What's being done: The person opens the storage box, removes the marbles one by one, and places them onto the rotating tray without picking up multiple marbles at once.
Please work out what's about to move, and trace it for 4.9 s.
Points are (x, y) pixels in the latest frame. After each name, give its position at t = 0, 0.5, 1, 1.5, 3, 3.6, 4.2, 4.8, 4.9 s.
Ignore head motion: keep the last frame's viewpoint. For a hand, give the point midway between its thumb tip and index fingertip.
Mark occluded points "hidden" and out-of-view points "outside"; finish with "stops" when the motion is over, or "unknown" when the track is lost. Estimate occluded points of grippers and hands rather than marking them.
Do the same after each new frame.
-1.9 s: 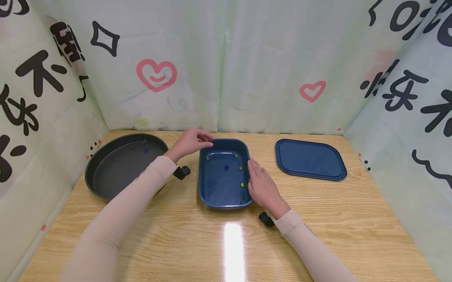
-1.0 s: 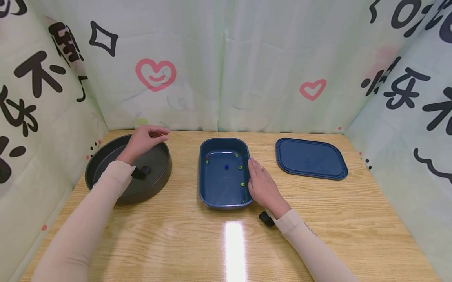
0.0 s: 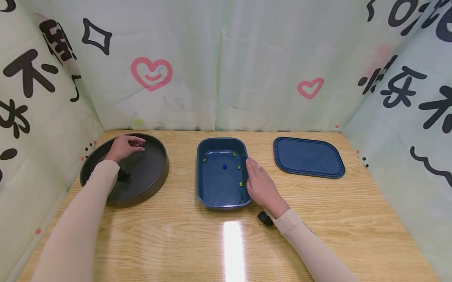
blue glass marble: (143, 151) (143, 151) (143, 151) (141, 146) (196, 146) (222, 147) (229, 150) (228, 156) (228, 156)
left hand: (153, 145) (151, 149) (152, 150) (150, 147) (204, 147) (228, 148) (235, 149) (234, 156) (234, 156)

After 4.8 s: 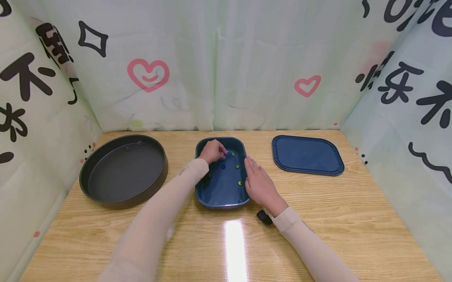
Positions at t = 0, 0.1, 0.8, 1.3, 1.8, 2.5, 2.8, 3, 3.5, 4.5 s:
left hand: (232, 156) (232, 156) (232, 151) (222, 139) (193, 126) (145, 124) (140, 131) (136, 137) (137, 143) (137, 150)

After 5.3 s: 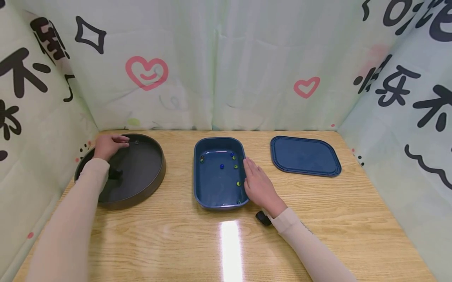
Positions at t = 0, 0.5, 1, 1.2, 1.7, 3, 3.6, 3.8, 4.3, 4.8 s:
dark glass marble: (128, 142) (142, 139) (168, 140) (179, 142) (206, 149) (233, 171) (233, 178) (237, 181) stops
left hand: (137, 142) (152, 140) (177, 141) (186, 143) (212, 148) (238, 170) (237, 175) (238, 171) (233, 158) (195, 133)

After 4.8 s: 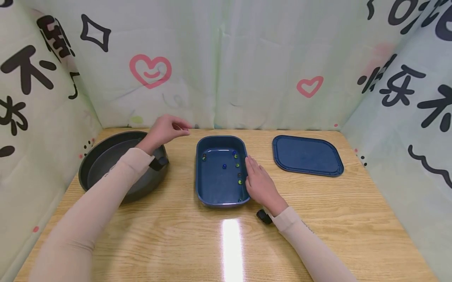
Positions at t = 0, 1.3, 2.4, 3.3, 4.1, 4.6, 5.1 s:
clear glass marble: (140, 139) (140, 139) (141, 143) (150, 134) (203, 140) (224, 144) (232, 167)
left hand: (197, 131) (146, 139) (149, 141) (159, 134) (211, 141) (230, 145) (238, 166)

